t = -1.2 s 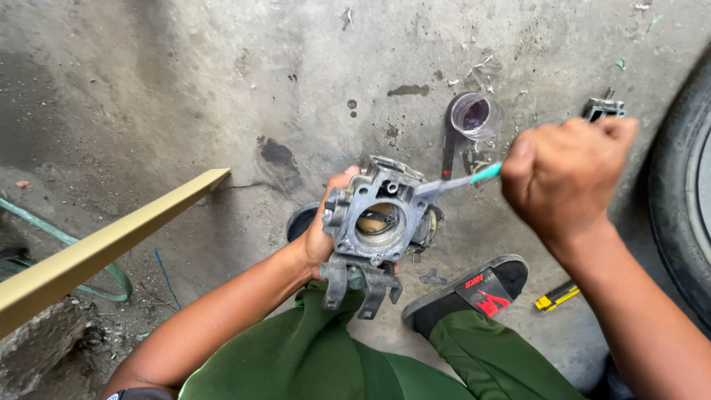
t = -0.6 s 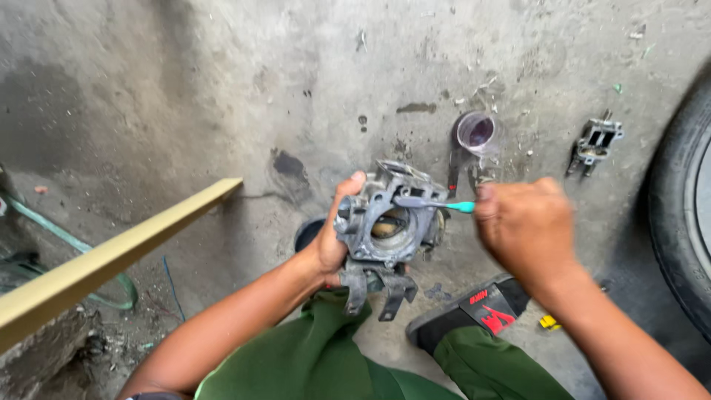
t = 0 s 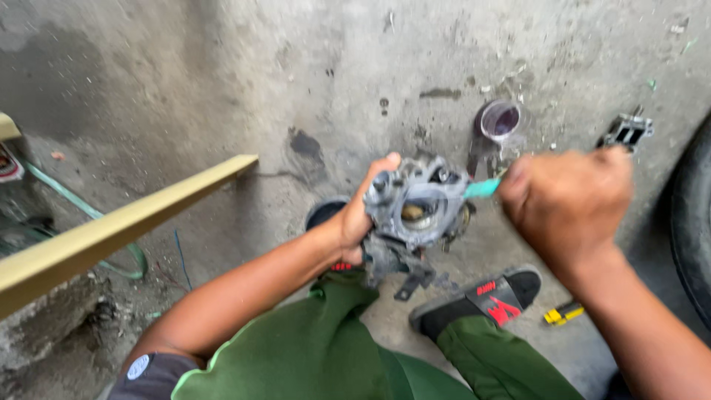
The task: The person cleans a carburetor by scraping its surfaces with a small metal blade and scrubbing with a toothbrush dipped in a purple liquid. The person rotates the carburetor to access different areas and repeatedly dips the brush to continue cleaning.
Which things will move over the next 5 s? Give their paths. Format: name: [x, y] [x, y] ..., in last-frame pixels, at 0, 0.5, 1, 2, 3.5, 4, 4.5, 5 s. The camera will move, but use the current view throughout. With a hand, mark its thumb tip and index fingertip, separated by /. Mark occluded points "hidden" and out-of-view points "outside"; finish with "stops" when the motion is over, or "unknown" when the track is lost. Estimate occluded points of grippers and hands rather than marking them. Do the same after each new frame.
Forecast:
metal carburetor: [414, 214] [406, 206] [408, 204] [362, 203] [381, 208] [400, 212] [407, 215] [408, 216]
teal toothbrush: [480, 190] [496, 208] [459, 221] [533, 169] [514, 162] stops
small flat metal blade: [474, 157] [474, 157] [474, 157] [474, 157] [459, 199] [430, 253] [424, 249] [419, 248]
left hand: [391, 155]/[444, 193] [374, 143]/[435, 183] [372, 142]/[435, 177] [328, 152]/[391, 178] [348, 156]/[406, 190] [360, 157]/[422, 184] [369, 159]/[431, 190] [369, 159]/[432, 189]
right hand: [503, 178]/[513, 203] [526, 175]/[534, 208] [491, 187]/[504, 211] [549, 172]/[526, 170] [463, 214]/[471, 206] [452, 268]/[453, 257] [443, 260]/[447, 251] [437, 256]/[442, 248]

